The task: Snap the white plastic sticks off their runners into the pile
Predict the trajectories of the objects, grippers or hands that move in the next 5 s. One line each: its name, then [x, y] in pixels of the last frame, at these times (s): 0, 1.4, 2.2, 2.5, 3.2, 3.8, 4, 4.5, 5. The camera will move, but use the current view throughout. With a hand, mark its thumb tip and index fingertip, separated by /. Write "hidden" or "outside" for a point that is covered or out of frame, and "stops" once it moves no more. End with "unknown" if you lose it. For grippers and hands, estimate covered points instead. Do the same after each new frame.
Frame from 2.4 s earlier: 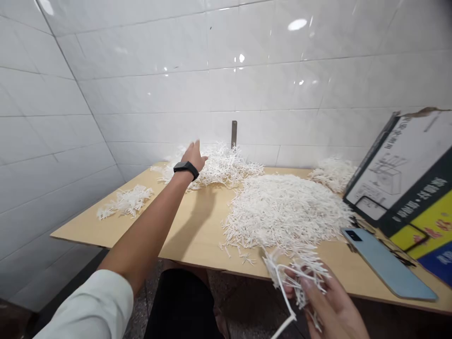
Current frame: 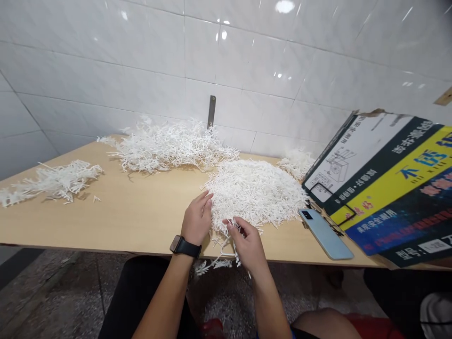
white plastic runner with sticks: [225, 256] [193, 208] [173, 217] [116, 211] [162, 215] [137, 212] [154, 217] [167, 225] [173, 229]
left hand: [212, 202]/[216, 197] [185, 202]/[202, 193] [184, 204]/[202, 207] [134, 192]/[154, 194] [174, 202]/[196, 191] [158, 198]/[177, 196] [177, 207]/[188, 192] [190, 228]/[197, 197] [186, 233]/[195, 204]
right hand: [228, 224]/[227, 229] [194, 226]/[199, 220] [185, 230]/[190, 248] [199, 240]/[192, 251] [175, 225]/[179, 227] [194, 235]/[198, 249] [221, 198]/[216, 188] [186, 222]/[185, 222] [193, 222]/[203, 230]

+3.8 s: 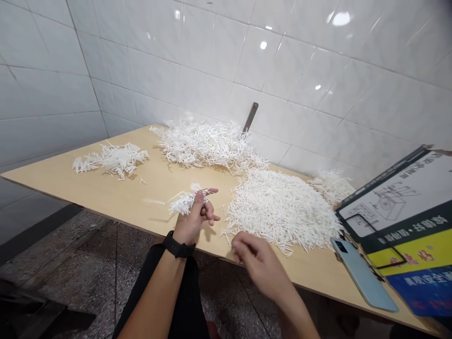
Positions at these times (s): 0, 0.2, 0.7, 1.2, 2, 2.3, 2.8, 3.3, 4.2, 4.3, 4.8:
white plastic runner with sticks: [185, 201] [199, 210] [211, 220] [219, 226] [208, 218] [202, 214] [221, 205] [194, 200] [198, 198] [201, 198] [200, 204]
left hand: [207, 193]/[220, 194] [225, 206]/[230, 193] [237, 230]/[238, 200] [234, 234]/[242, 207] [238, 215]/[234, 214] [232, 209]/[228, 215] [236, 209]/[247, 212] [206, 192]/[213, 203] [209, 192]/[221, 194] [215, 195]/[228, 193] [210, 192]/[219, 199]
right hand: [236, 237]/[238, 252] [262, 206]/[257, 194] [229, 223]/[226, 221] [239, 224]/[245, 234] [241, 211]/[232, 232] [233, 223]/[231, 232] [235, 218]/[233, 235] [235, 227]/[230, 241] [241, 217]/[231, 211] [244, 212]/[235, 203] [213, 229]/[218, 252]

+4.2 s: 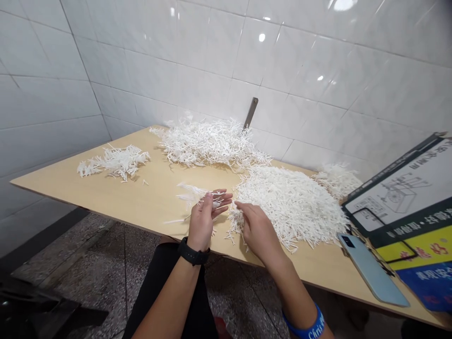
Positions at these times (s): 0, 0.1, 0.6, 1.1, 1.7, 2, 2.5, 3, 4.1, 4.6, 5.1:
white plastic runner with sticks: [199, 199] [202, 199] [201, 204] [204, 201] [199, 199] [220, 204] [231, 201] [213, 213] [227, 225] [218, 223] [208, 216]
left hand: [210, 193]/[223, 194] [216, 195]/[229, 193] [211, 192]/[221, 199] [217, 197]/[228, 191] [221, 201]/[228, 215] [235, 217]/[229, 235] [241, 228]/[234, 192] [210, 196]/[217, 200] [233, 250]/[235, 191] [233, 235]/[234, 194] [216, 200]/[236, 200]
right hand: [243, 217]/[233, 211] [247, 212]/[237, 203] [216, 230]/[221, 252] [236, 206]/[230, 216] [255, 207]/[248, 191] [227, 208]/[227, 201] [242, 197]/[232, 203] [212, 223]/[214, 250] [227, 218]/[229, 235] [217, 227]/[231, 249] [232, 216]/[229, 219]

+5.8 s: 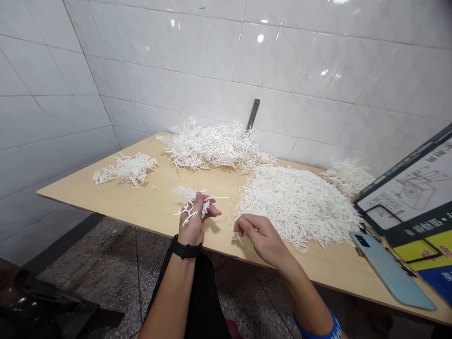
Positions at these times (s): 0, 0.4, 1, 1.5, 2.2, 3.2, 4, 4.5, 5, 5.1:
white plastic runner with sticks: [194, 205] [212, 215] [212, 214] [208, 210] [213, 209] [215, 207] [218, 210] [221, 212] [240, 212] [239, 216]
left hand: [205, 192]/[216, 199] [227, 199]/[236, 197] [231, 201]/[240, 197] [219, 197]/[231, 189] [227, 200]/[239, 197] [231, 204]/[234, 193] [233, 209]/[230, 208] [245, 217]/[239, 202] [237, 218]/[230, 183] [234, 209]/[238, 188]
right hand: [239, 220]/[235, 232] [231, 207]/[232, 224] [234, 209]/[232, 219] [245, 216]/[234, 208] [223, 219]/[228, 231] [236, 211]/[230, 217] [245, 217]/[239, 230] [251, 216]/[251, 220] [254, 210]/[253, 211] [246, 214]/[244, 216]

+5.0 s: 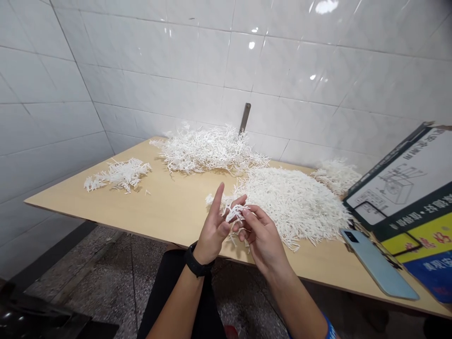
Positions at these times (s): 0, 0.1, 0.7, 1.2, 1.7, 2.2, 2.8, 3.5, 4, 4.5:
white plastic runner with sticks: [230, 213] [230, 218] [217, 206] [188, 215] [203, 206] [206, 209] [196, 208] [197, 206] [163, 231] [273, 291]
left hand: [226, 219]/[221, 186] [223, 211]/[229, 190] [206, 199]/[212, 190] [200, 198]/[208, 184] [212, 205]/[224, 189] [211, 204]/[221, 191] [192, 197]/[195, 186] [198, 202]/[204, 190] [210, 215]/[224, 208] outside
right hand: [243, 211]/[243, 212] [236, 215]/[235, 217] [220, 219]/[223, 238] [245, 206]/[236, 200] [207, 223]/[212, 229] [213, 220]/[222, 236] [231, 219]/[224, 220] [208, 229]/[205, 241] [259, 209]/[252, 201] [279, 257]/[245, 276]

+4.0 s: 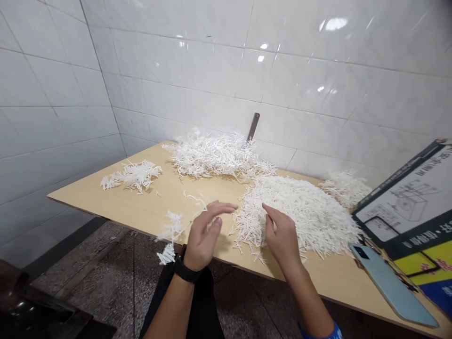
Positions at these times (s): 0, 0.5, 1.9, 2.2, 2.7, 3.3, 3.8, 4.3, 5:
white plastic runner with sticks: [178, 231] [283, 300] [307, 300] [318, 324] [312, 318] [312, 311] [306, 299] [303, 308] [302, 307]
left hand: [222, 219]/[236, 213] outside [296, 275]/[292, 280] [298, 279]/[295, 289] [307, 303]/[304, 315] [320, 325]/[306, 305] [291, 266]/[296, 263] [299, 269]/[302, 271] [280, 227]/[281, 219]
right hand: [267, 216]/[261, 208] [288, 265]/[254, 282] [305, 289]/[297, 289] [312, 286]/[303, 296] [295, 302]/[286, 285] [292, 285]/[289, 295] [301, 276]/[290, 282] [299, 271]/[293, 290] [299, 260]/[287, 273]

